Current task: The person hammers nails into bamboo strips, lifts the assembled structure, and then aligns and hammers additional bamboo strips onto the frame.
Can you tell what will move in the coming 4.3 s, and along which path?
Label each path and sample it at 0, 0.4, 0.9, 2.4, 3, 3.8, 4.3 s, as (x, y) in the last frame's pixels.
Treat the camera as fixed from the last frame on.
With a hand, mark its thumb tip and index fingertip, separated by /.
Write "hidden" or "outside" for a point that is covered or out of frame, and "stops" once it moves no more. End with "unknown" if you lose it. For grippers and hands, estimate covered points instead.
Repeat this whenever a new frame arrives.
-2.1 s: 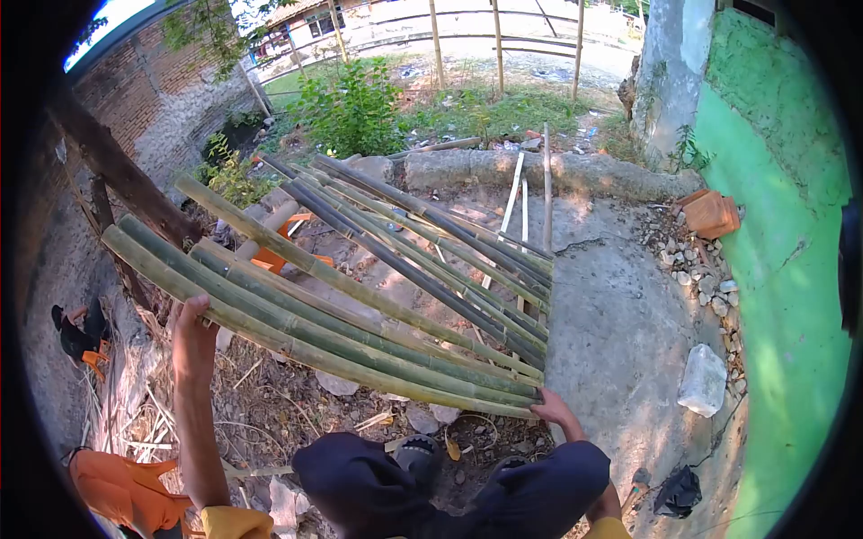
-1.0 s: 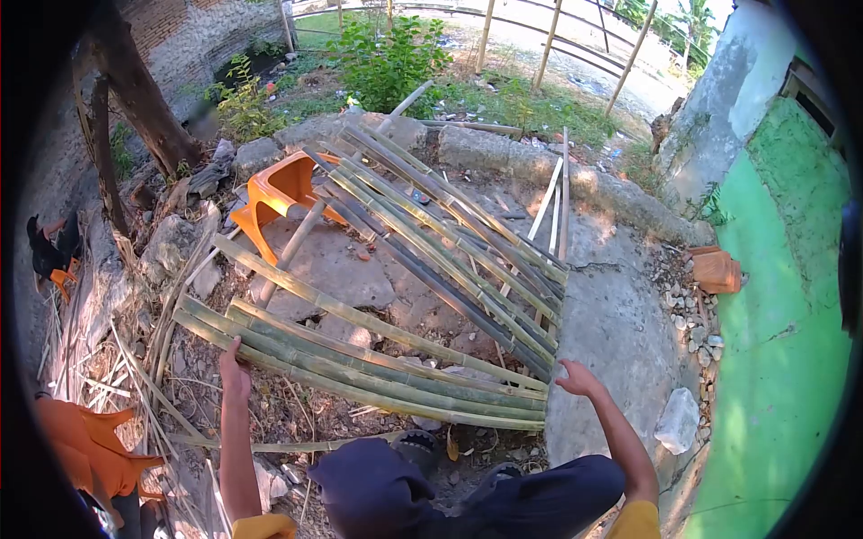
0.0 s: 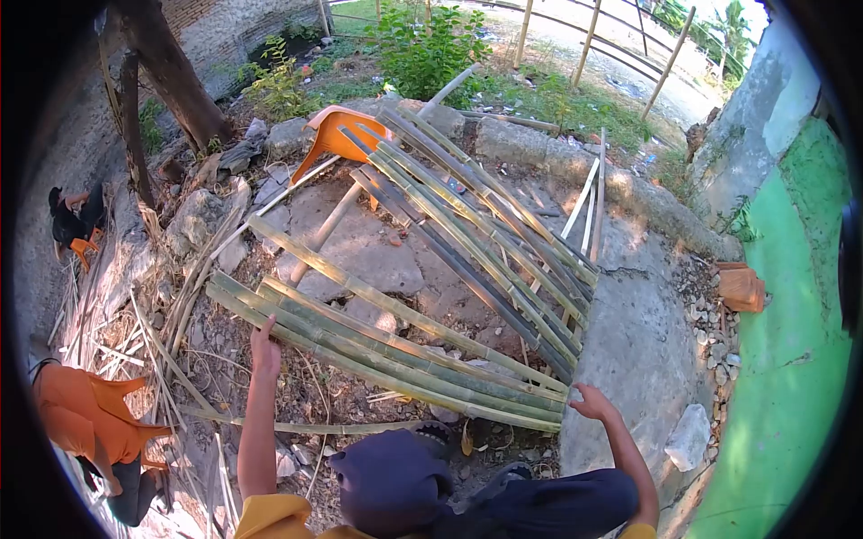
bamboo slat frame: (421, 290) (433, 294) (410, 296) (373, 259) (372, 253) (443, 249) (720, 254)
left hand: (270, 313)/(268, 305) (271, 316)/(282, 316) (263, 317)/(283, 304) (278, 323)/(286, 299) (272, 322)/(283, 293) (292, 351)/(304, 297) (761, 497)/(824, 358)
right hand: (568, 400)/(573, 382) (574, 406)/(580, 386) (588, 410)/(592, 393) (364, 211)/(341, 185) (367, 194)/(361, 183) (432, 99)/(432, 83) (691, 77)/(690, 50)

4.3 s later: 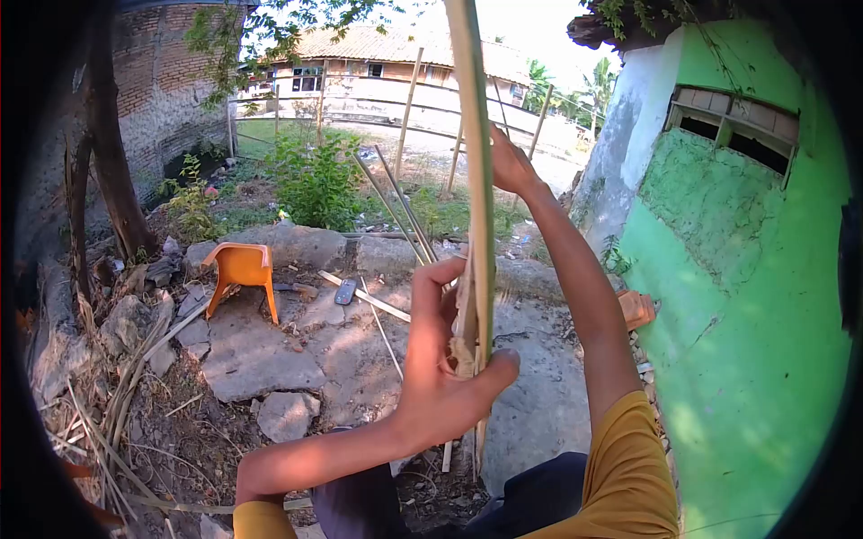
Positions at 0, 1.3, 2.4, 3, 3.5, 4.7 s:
bamboo slat frame: (475, 269) (585, 393) (552, 404) (527, 392) (462, 397) (471, 403)
left hand: (509, 353)/(469, 263) (483, 436)/(453, 435) (465, 438)/(449, 454) (413, 389)/(397, 405) (322, 361)/(313, 376) (518, 465)/(521, 447)
right hand: (473, 170)/(470, 151) (671, 381)/(662, 368) (649, 411)/(649, 399) (609, 420)/(605, 403) (511, 474)/(499, 460) (570, 480)/(574, 475)

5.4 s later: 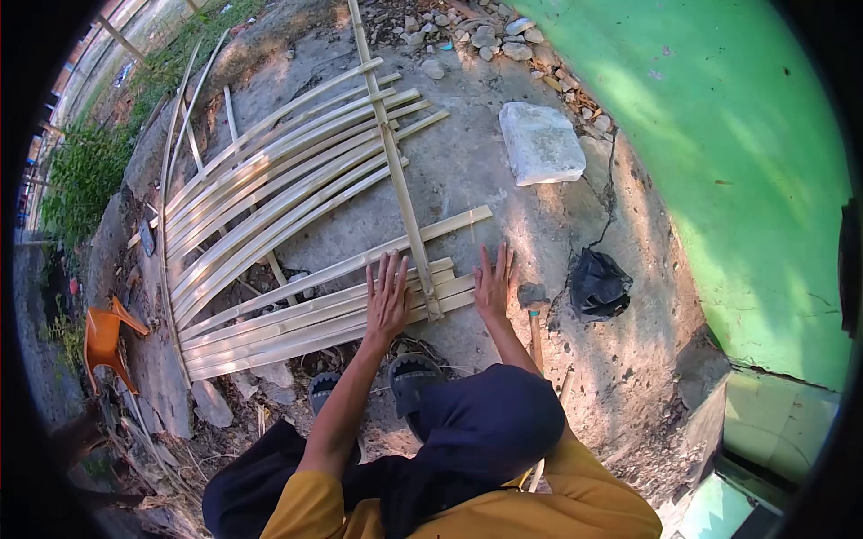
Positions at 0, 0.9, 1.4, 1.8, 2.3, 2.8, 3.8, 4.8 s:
bamboo slat frame: (303, 222) (287, 239) stops
hammer with teal handle: (535, 334) (478, 311) (472, 306) (460, 309) (475, 302) (456, 312) (456, 304) (442, 305)
right hand: (477, 263)/(485, 241) (485, 318)/(482, 309) (480, 301)/(464, 300) (469, 303)/(457, 311) (485, 294)/(473, 302) (473, 301)/(465, 311) (459, 309)/(463, 315) (449, 318)/(456, 315)

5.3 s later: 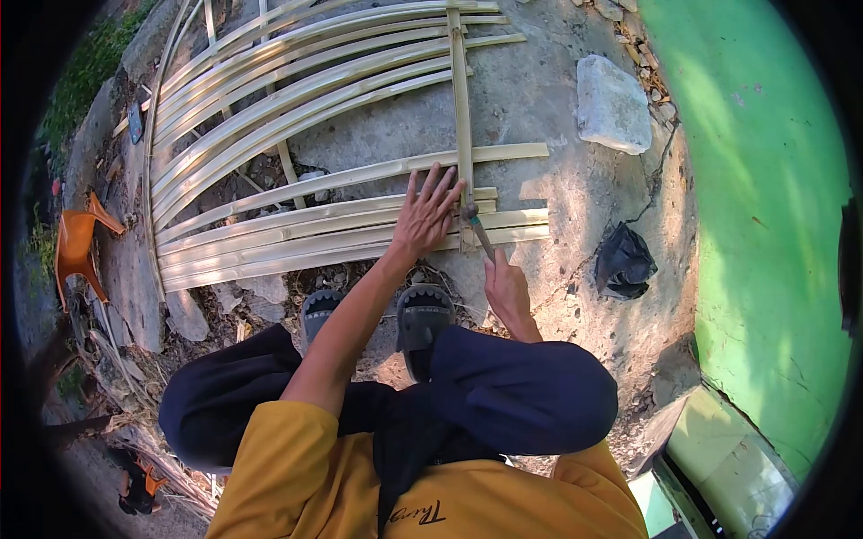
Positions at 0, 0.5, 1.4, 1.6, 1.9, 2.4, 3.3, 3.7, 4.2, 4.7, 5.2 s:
hammer with teal handle: (487, 247) (517, 238) (515, 226) (529, 218) (520, 234) (518, 235) (506, 237) (523, 232) (514, 226) (484, 234) (502, 230)
left hand: (451, 208)/(465, 173) (458, 198)/(465, 157) (458, 195)/(465, 157) (456, 192)/(466, 155) (460, 199)/(466, 156) (460, 242)/(466, 159) stops
right hand: (489, 255)/(496, 256) (519, 225)/(505, 225) (512, 217)/(505, 230) (528, 209)/(518, 218) (519, 224)/(512, 235) (514, 224)/(507, 234) (502, 225)/(501, 237) (519, 224)/(513, 233) (510, 226)/(513, 231) (486, 242)/(494, 238) (503, 235)/(512, 233)

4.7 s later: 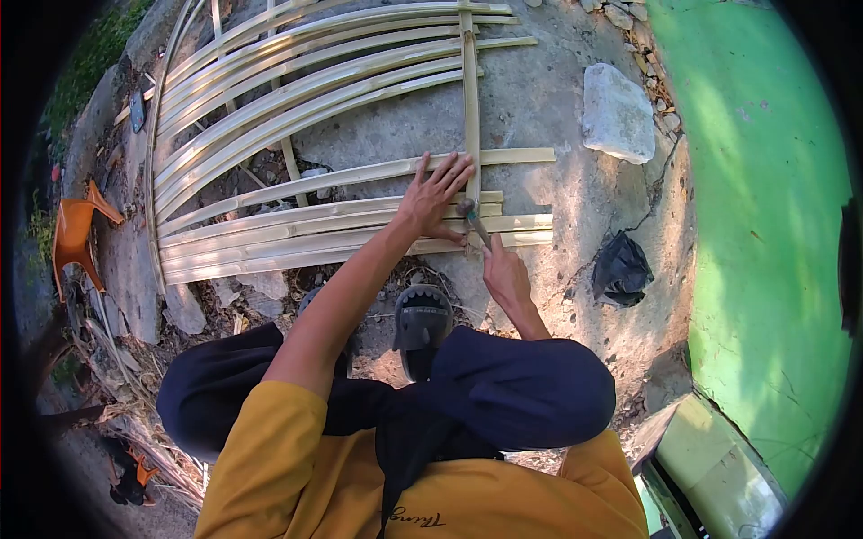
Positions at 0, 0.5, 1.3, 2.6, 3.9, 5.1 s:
hammer with teal handle: (485, 239) (503, 235) (541, 284) (508, 262) (498, 240) (512, 248)
right hand: (487, 246)/(495, 242) (504, 240)/(513, 239) (535, 283)/(530, 289) (509, 251)/(504, 245) (497, 246)/(499, 235) (514, 238)/(501, 248)

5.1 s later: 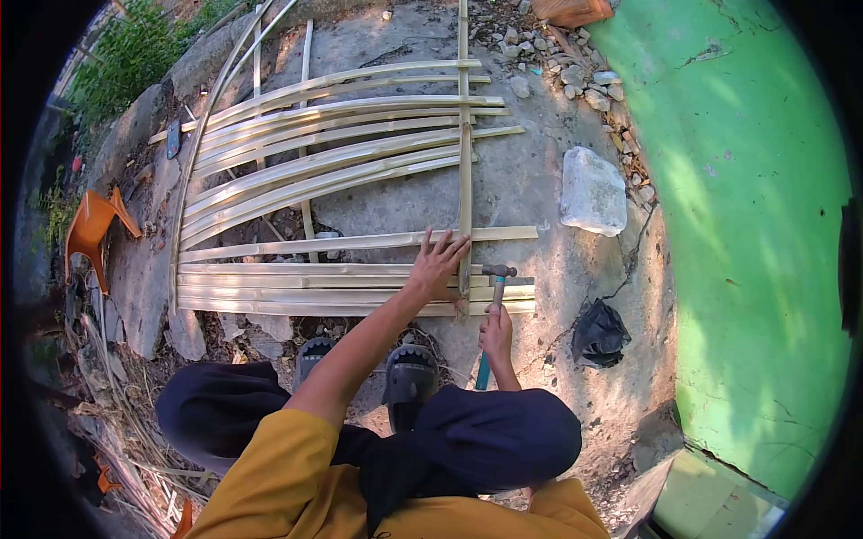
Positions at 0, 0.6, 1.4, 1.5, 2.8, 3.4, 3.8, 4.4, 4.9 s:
hammer with teal handle: (494, 313) (503, 297) (485, 314) (490, 314) (482, 305) (482, 304) (480, 305) (530, 359) (518, 356)
right hand: (496, 303)/(484, 313) (497, 299)/(497, 301) (480, 303)/(477, 314) (483, 304)/(480, 315) (478, 309)/(482, 312) (480, 306)/(485, 310) (478, 307)/(484, 310) (512, 363)/(514, 363) (510, 363)/(515, 360)

